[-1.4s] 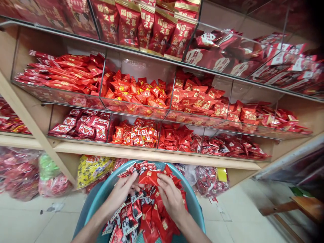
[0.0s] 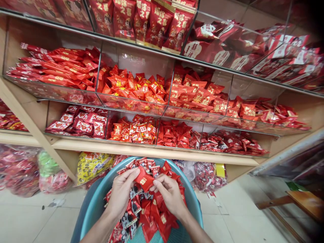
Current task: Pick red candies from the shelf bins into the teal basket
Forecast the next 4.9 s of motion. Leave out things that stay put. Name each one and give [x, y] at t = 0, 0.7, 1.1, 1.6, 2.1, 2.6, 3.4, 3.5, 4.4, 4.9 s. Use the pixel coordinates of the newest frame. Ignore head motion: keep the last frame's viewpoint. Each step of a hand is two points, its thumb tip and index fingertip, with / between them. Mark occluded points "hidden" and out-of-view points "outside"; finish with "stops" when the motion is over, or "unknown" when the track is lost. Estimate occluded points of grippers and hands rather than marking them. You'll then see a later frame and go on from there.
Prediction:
teal plastic basket: [142, 206] [142, 206] [142, 206] [142, 206] [142, 206] [144, 201] [145, 195] stops
red candy packet with gold print: [144, 180] [136, 179] [143, 190] [152, 203] hidden hidden hidden hidden hidden hidden
left hand: [140, 172]/[142, 167] [140, 179]/[137, 166] unknown
right hand: [155, 181]/[153, 188] [151, 193]/[151, 185] [157, 189]/[155, 189] [157, 189]/[156, 189] [156, 189]/[155, 189] [152, 187]/[152, 188] [173, 146]/[174, 145] [174, 146]/[175, 144] [176, 145]/[175, 144] [179, 136]/[180, 142]

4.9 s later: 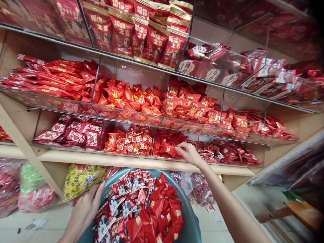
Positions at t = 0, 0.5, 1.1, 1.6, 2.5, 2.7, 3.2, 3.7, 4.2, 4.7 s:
teal plastic basket: [139, 214] [136, 224] [136, 226] [135, 226] [138, 220] [137, 220] [138, 220] [136, 223] [137, 224] [137, 220]
red candy packet with gold print: [172, 150] [161, 176] [155, 197] hidden hidden hidden hidden hidden hidden hidden
red candy packet with gold print: hidden hidden hidden hidden hidden hidden [162, 151] [170, 160] [161, 184] [158, 184]
right hand: [176, 147]/[176, 153] [169, 171]/[172, 177] [155, 198]/[159, 205] [152, 193]/[153, 194] [164, 148]/[167, 152] [162, 148]/[165, 154] [171, 149]/[170, 154] [181, 159]/[181, 166] [170, 178]/[172, 186] [167, 176]/[167, 181]

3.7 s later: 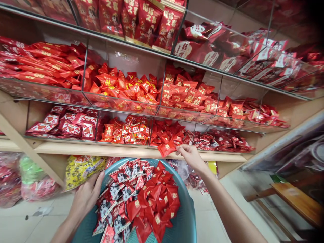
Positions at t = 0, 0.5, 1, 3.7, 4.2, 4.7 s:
teal plastic basket: [136, 206] [136, 206] [136, 203] hidden [89, 203] outside
red candy packet with gold print: [167, 148] [158, 171] [156, 171] hidden hidden hidden
right hand: [177, 147]/[177, 154] [166, 166]/[169, 172] [164, 164]/[164, 168] unknown

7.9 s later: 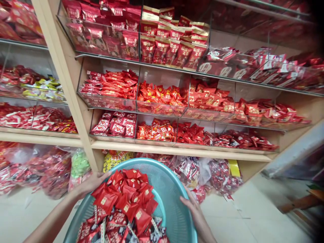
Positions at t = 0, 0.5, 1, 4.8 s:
teal plastic basket: [133, 211] [138, 222] [144, 202] [145, 208]
right hand: [182, 195]/[181, 182] [175, 181]/[169, 170] [164, 174]/[157, 165] [157, 137]/[159, 142]

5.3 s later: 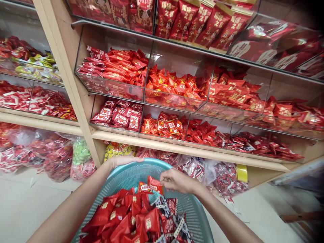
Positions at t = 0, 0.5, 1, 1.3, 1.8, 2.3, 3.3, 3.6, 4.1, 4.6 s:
teal plastic basket: [143, 212] [142, 213] [144, 209] [145, 206] [145, 205] [145, 210] [140, 212] [141, 211] [143, 210] [145, 206]
orange-red candy packet with white label: [155, 184] [155, 190] [155, 193] [156, 193] [156, 192] [156, 192] hidden hidden hidden hidden
orange-red candy packet with white label: hidden hidden hidden hidden [178, 125] [177, 119] [138, 186] stops
right hand: [164, 185]/[164, 190] [162, 180]/[159, 183] [162, 181]/[159, 184] [175, 141]/[176, 144] [180, 124]/[180, 125] [180, 120]/[179, 122] [142, 186]/[140, 188] [142, 181]/[143, 182] [144, 181]/[141, 182] [154, 156]/[152, 157]

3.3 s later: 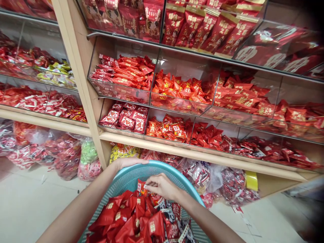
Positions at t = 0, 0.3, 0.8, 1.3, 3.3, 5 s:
teal plastic basket: [144, 213] [145, 213] [147, 211] [149, 208] [149, 210] hidden
right hand: [146, 187]/[144, 189] [147, 182]/[147, 183] [149, 183]/[146, 184] [159, 158]/[157, 159] [161, 188]/[159, 187] [189, 126]/[190, 130]

